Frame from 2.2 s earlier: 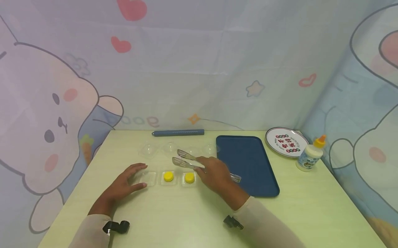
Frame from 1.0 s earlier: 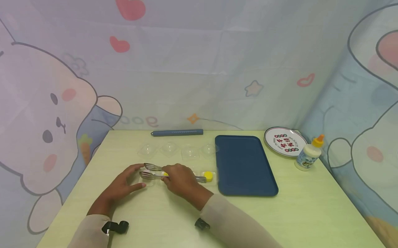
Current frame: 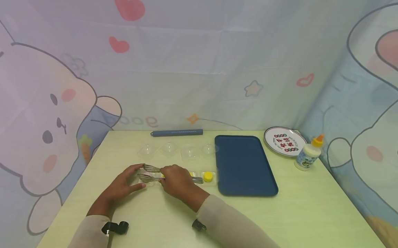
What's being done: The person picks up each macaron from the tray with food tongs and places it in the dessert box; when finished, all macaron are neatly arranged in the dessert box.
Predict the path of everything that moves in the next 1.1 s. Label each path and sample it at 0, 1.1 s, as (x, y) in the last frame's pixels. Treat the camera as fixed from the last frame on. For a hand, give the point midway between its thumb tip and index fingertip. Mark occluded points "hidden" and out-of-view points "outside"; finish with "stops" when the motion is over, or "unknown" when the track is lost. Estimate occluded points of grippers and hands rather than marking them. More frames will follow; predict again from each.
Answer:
metal food tongs: (170, 176) (208, 168)
right hand: (162, 174) (198, 161)

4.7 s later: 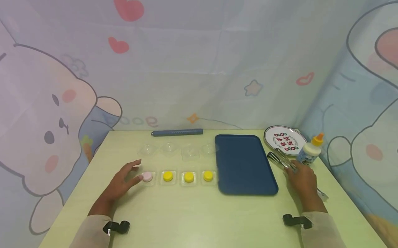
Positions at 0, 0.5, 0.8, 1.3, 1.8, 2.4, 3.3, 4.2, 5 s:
left hand: (144, 166) (151, 156) (168, 150) (184, 146) (195, 144) (203, 145) (203, 147) (204, 141) (206, 145)
right hand: (282, 162) (270, 153) (253, 148) (232, 144) (218, 143) (215, 146) (214, 147) (215, 143) (215, 146)

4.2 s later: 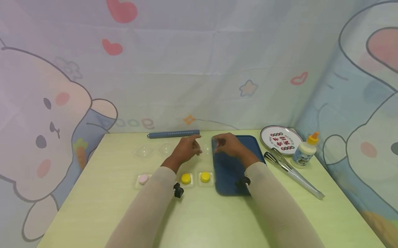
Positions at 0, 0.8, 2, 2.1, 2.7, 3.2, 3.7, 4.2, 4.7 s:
clear plastic dome lid: (207, 147) (209, 152) (206, 171) (206, 171) (206, 175) stops
left hand: (201, 142) (203, 146) (203, 168) (202, 169) (201, 173) (201, 173) (201, 174) (201, 173) (199, 169)
right hand: (211, 144) (212, 147) (209, 168) stops

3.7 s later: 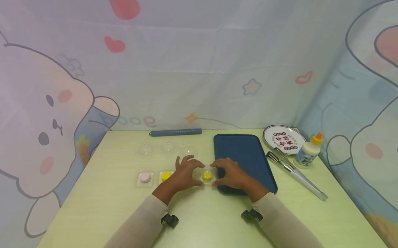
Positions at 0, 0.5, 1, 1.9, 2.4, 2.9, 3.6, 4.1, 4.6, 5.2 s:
clear plastic dome lid: (188, 151) (188, 151) (188, 151) (188, 151) (188, 151) (188, 152) (191, 153) (190, 154) (190, 153) (189, 161)
left hand: (203, 173) (203, 173) (201, 168) (184, 152) (183, 151) (183, 152) (183, 149) (182, 147) (184, 152) (184, 159)
right hand: (210, 172) (210, 172) (209, 169) (199, 154) (194, 152) (193, 153) (197, 153) (197, 150) (196, 153) (195, 160)

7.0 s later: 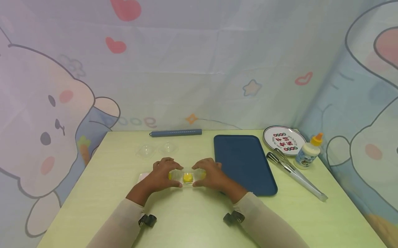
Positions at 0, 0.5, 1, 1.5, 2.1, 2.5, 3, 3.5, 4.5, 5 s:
left hand: (183, 174) (182, 175) (182, 175) (182, 175) (180, 167) (174, 157) (169, 149) stops
right hand: (192, 174) (192, 175) (192, 175) (192, 174) (190, 169) (188, 163) (186, 157) stops

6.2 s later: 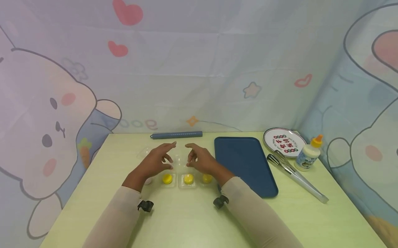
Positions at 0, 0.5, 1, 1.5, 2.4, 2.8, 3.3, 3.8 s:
clear plastic dome lid: (180, 158) (180, 154) (175, 160) (169, 167) (166, 176) stops
left hand: (175, 153) (174, 153) (170, 159) (165, 165) (163, 173) stops
right hand: (185, 153) (186, 155) (180, 159) (174, 165) (171, 172) stops

